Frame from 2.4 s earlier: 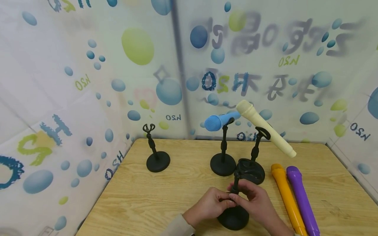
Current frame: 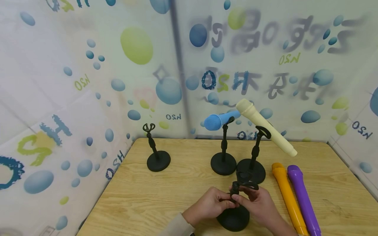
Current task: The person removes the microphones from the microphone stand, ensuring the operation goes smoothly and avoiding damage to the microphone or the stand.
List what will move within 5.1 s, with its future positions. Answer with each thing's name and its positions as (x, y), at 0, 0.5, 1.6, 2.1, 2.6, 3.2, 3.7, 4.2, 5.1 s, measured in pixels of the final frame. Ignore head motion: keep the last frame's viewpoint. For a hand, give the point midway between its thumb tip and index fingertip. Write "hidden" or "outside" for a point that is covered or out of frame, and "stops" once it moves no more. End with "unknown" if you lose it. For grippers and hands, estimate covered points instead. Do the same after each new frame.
black microphone stand: (234, 197) (235, 196) (216, 189) (202, 179) (191, 171) (184, 161) (180, 154) (177, 150) (177, 149)
left hand: (234, 206) (234, 206) (217, 198) (204, 187) (192, 179) (185, 167) (180, 159) (177, 154) (174, 162)
right hand: (229, 189) (229, 190) (227, 189) (223, 187) (216, 186) (207, 188) (204, 189) (205, 190) (208, 190)

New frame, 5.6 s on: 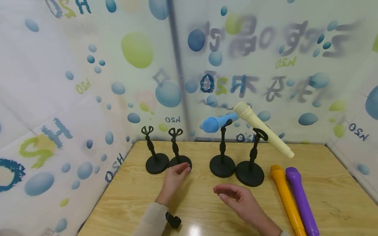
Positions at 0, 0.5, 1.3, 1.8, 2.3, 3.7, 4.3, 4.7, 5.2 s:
black microphone stand: (223, 148) (223, 148) (223, 148) (223, 148) (223, 149) (217, 166) (219, 177) (223, 183) (229, 190)
blue toy microphone: (221, 121) (221, 121) (221, 121) (220, 122) (220, 121) (213, 138) (217, 148) (222, 153) (229, 160)
left hand: (186, 166) (205, 166) (214, 160) (220, 157) (221, 156) (217, 175) (219, 187) (224, 194) (229, 200)
right hand: (214, 190) (226, 189) (243, 191) (244, 192) (243, 193) (241, 194) (239, 194) (242, 190) (247, 186)

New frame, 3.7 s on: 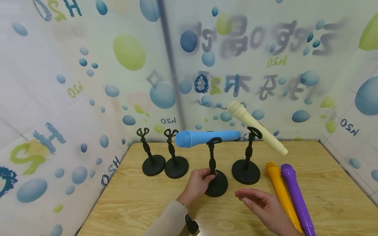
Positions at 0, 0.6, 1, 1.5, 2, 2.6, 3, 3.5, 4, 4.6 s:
black microphone stand: (213, 165) (216, 176) (220, 182) (226, 189) (229, 193) stops
blue toy microphone: (208, 138) (213, 148) (217, 154) (225, 160) (230, 163) (230, 163) (226, 163) stops
left hand: (213, 175) (216, 186) (220, 193) (226, 198) (229, 203) stops
right hand: (237, 193) (235, 192) (237, 189) (242, 184) (239, 175) (227, 163) (216, 160) (205, 161) (203, 162) (200, 162)

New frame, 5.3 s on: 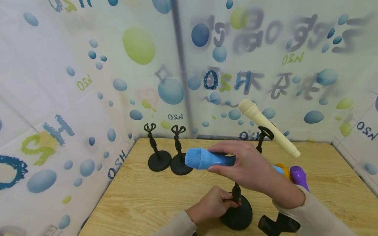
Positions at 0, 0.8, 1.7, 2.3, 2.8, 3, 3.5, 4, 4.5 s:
blue toy microphone: (230, 163) (218, 161) (210, 159) (206, 158) (203, 157) (202, 157) (197, 156) (194, 155) (192, 153)
right hand: (204, 160) (191, 157) (184, 156) (179, 156) (176, 155) (175, 154) (170, 154) (166, 154) (164, 153)

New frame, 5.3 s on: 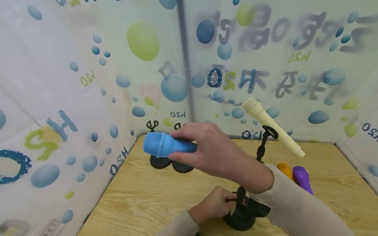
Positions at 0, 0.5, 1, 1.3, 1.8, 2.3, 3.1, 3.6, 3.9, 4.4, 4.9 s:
blue toy microphone: (194, 149) (206, 151) (216, 152) (221, 153) (231, 154) (243, 156) (257, 161) (263, 164) (273, 169) (286, 180) (299, 191)
right hand: (166, 147) (176, 149) (186, 149) (190, 149) (201, 149) (212, 149) (230, 154) (240, 155) (250, 156) (265, 160) (278, 167)

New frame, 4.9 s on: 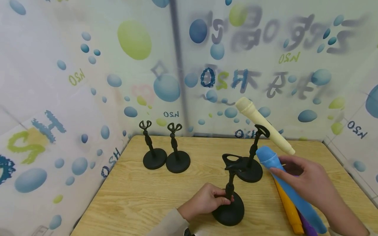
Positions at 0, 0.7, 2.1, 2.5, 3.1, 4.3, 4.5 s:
blue toy microphone: (290, 188) (297, 194) (311, 196) (313, 196) stops
right hand: (270, 165) (283, 169) (305, 172) (308, 175) (310, 179) (309, 184) (309, 184)

